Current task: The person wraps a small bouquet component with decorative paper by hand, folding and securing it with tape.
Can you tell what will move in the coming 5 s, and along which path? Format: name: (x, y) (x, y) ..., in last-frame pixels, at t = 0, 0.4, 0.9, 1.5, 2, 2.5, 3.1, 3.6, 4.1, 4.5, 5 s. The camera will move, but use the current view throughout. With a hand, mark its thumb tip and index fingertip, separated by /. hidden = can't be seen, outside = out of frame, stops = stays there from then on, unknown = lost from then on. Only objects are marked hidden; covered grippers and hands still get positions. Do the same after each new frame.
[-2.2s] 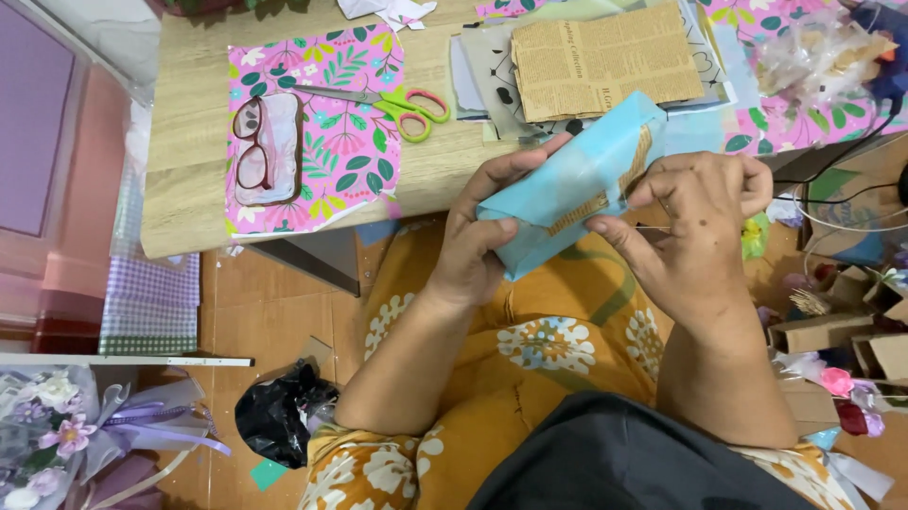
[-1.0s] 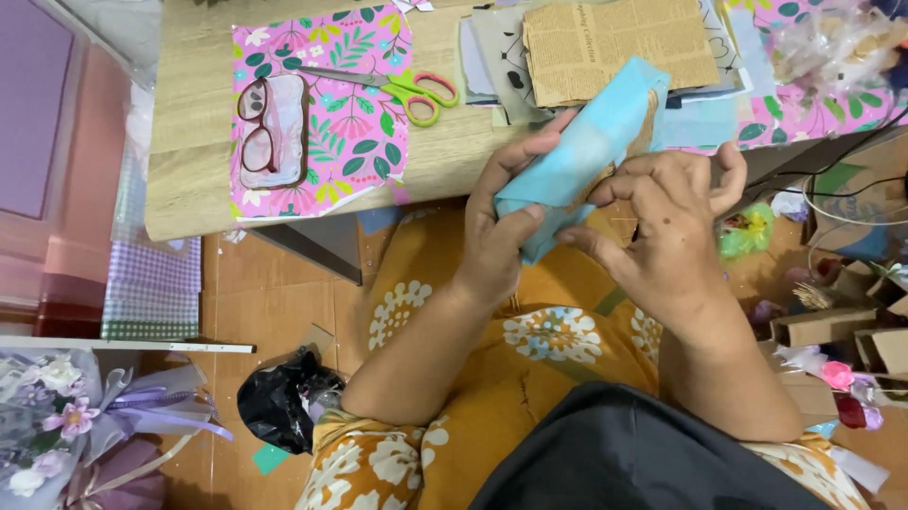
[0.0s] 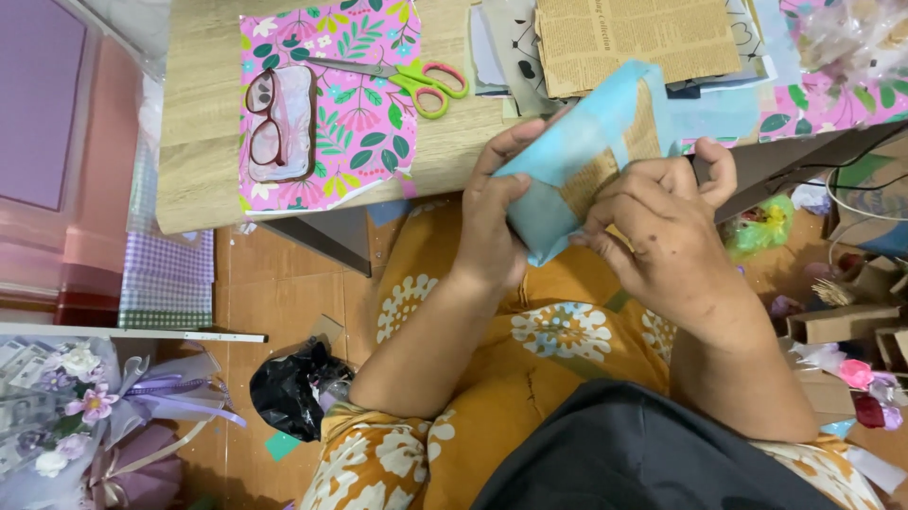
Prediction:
light blue paper wrap with newsprint patch: (585, 160) (563, 135) (563, 120) (575, 139) (565, 157) (551, 170) (541, 165) (471, 144) (464, 121) stops
left hand: (531, 181)/(539, 132) (452, 152)/(470, 107) (512, 214)/(496, 153) (550, 178)/(480, 106) (538, 155)/(493, 80) (562, 124)/(550, 77) (526, 113)/(542, 98) (444, 51)/(446, 17) (710, 285)/(766, 212) (668, 227)/(626, 229) (508, 136)/(502, 130)
right hand: (575, 219)/(597, 230) (601, 240)/(618, 213) (614, 231)/(677, 110) (600, 209)/(684, 112) (613, 201)/(643, 123) (564, 193)/(594, 114) (602, 109)/(604, 94) (599, 115)/(601, 117) (594, 132)/(592, 129) (621, 136)/(618, 127) unknown

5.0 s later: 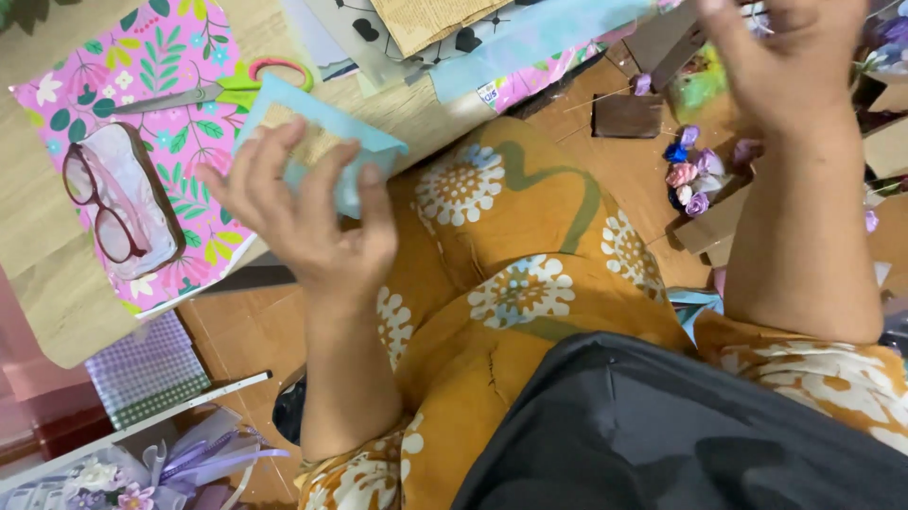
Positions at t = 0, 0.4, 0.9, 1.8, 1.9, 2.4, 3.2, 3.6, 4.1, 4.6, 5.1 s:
light blue paper wrap with newsprint patch: (324, 144) (317, 148) (358, 131) (442, 155) (458, 157) (499, 171) (497, 141) (490, 146) (500, 164) (505, 181) (480, 158)
left hand: (367, 162)/(358, 157) (246, 142)/(198, 106) (295, 111)/(271, 68) (372, 147)/(325, 117) (383, 155)/(324, 116) (458, 191)/(395, 117) (481, 186)/(304, 143) (488, 193)/(304, 124) (502, 206)/(334, 112) (493, 210)/(346, 92) (456, 181)/(308, 93)

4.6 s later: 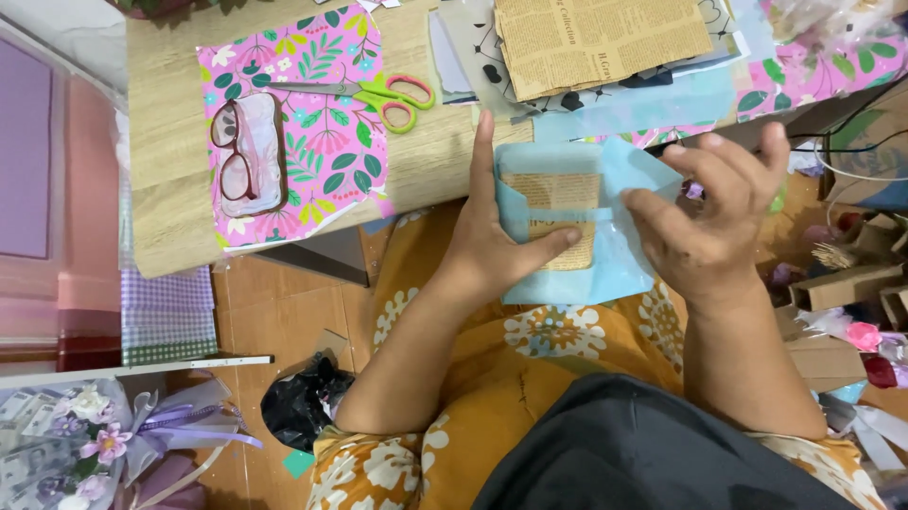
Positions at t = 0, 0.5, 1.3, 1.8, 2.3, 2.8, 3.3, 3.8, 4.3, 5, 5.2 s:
light blue paper wrap with newsprint patch: (582, 220) (567, 195) (512, 148) (560, 185) (613, 185) (548, 125) (543, 131) (538, 121) (548, 127) (505, 108) (519, 105)
left hand: (575, 235)/(484, 115) (552, 203)/(456, 108) (487, 183)/(355, 139) (516, 207)/(474, 152) (532, 204)/(536, 140) (504, 181)/(466, 131) (510, 188)/(462, 136) (510, 191)/(438, 135) (516, 196)/(430, 139) (480, 167)/(414, 124) (489, 165)/(426, 118)
right hand: (637, 187)/(635, 196) (685, 189)/(716, 175) (647, 244)/(701, 150) (586, 224)/(621, 177) (697, 165)/(675, 181) (637, 236)/(706, 200) (623, 192)/(621, 192) (616, 191)/(622, 190) (702, 152)/(703, 168) (855, 37)/(876, 18) (853, 28)/outside

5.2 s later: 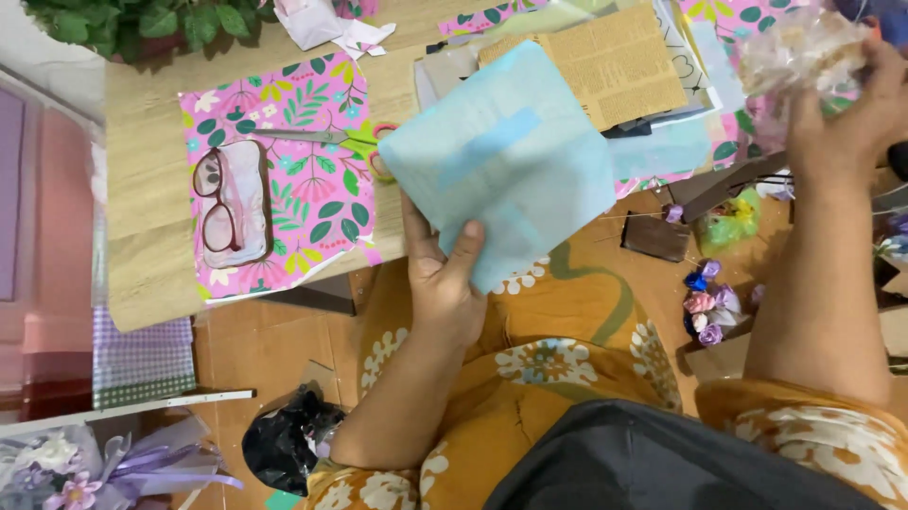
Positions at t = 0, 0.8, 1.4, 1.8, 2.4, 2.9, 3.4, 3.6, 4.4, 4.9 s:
light blue paper wrap with newsprint patch: (499, 163) (585, 192) (539, 204) (504, 219) (508, 209) (582, 243) (577, 219) (570, 224) (515, 186) (546, 201)
left hand: (471, 223)/(409, 171) (509, 269)/(502, 211) (522, 256)/(494, 203) (513, 260)/(476, 204) (512, 264)/(453, 203) (484, 284)/(481, 248) (534, 265)/(512, 215) (537, 268)/(514, 212) (489, 252)/(446, 200) (515, 281)/(474, 228)
right hand: (809, 82)/(838, 58) (667, 199)/(687, 136) (612, 204)/(644, 152) (534, 283)/(556, 256) (527, 305)/(558, 289) (655, 216)/(653, 216) (654, 228)/(720, 179) (609, 273)/(597, 243) (556, 284)/(611, 222) (580, 258)/(615, 223)

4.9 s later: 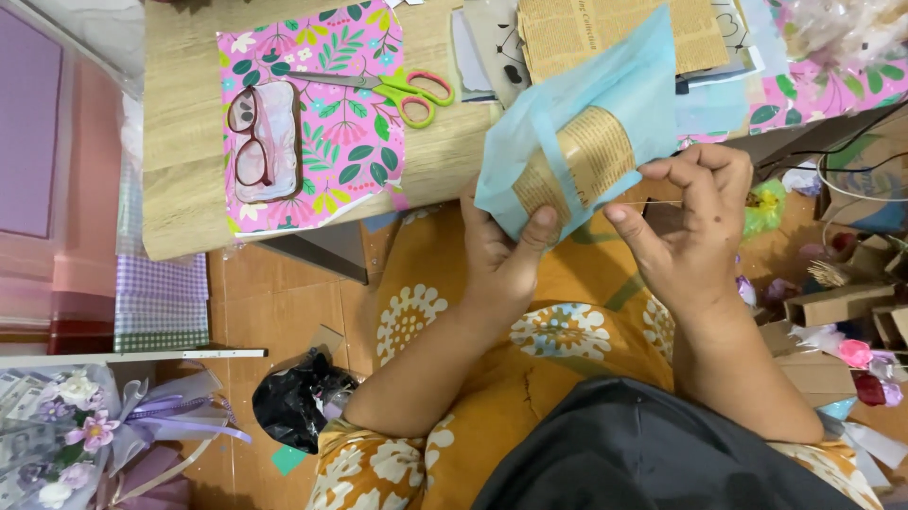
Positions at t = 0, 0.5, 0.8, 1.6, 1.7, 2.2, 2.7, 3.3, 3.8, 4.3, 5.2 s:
light blue paper wrap with newsprint patch: (582, 139) (600, 152) (599, 151) (597, 193) (597, 182) (602, 160) (579, 132) (608, 151) (607, 154) (590, 144) (540, 137)
left hand: (546, 215)/(506, 165) (554, 219)/(509, 169) (556, 224)/(512, 178) (566, 242)/(529, 217) (558, 236)/(520, 203) (558, 223)/(516, 175) (539, 207)/(489, 151) (568, 216)/(521, 174) (567, 220)/(522, 179) (557, 210)/(512, 168) (486, 153)/(473, 131)
right hand: (610, 202)/(649, 168) (623, 193)/(647, 192) (625, 191)/(654, 181) (640, 195)/(648, 195) (639, 194)/(645, 197) (651, 214)/(657, 217) (635, 224)/(654, 215) (573, 235)/(618, 213) (583, 229)/(599, 226) (579, 234)/(599, 214) (598, 225)/(601, 226)

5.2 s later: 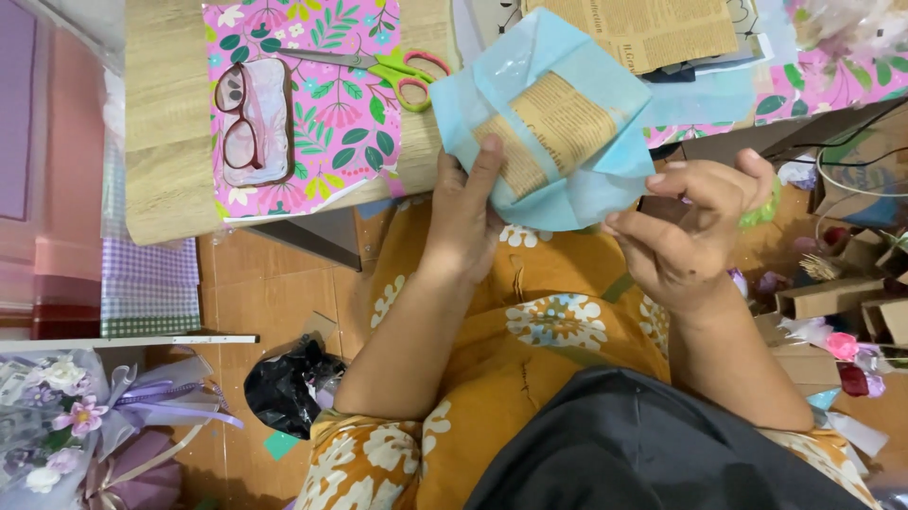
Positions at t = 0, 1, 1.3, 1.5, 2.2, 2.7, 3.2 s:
light blue paper wrap with newsprint patch: (546, 125) (507, 105) (509, 105) (507, 103) (503, 91) (497, 103) (494, 104)
left hand: (490, 141)/(475, 117) (542, 170)/(532, 140) (546, 164)/(537, 164) (542, 162)/(537, 162) (532, 159)/(530, 162) (542, 157)/(534, 148) (530, 162)/(525, 160)
right hand: (605, 219)/(608, 220) (562, 152)/(566, 149) (561, 158)/(566, 158) (562, 167)/(568, 171) (799, 60)/(803, 70) (900, 32)/outside (861, 9)/(890, 5)

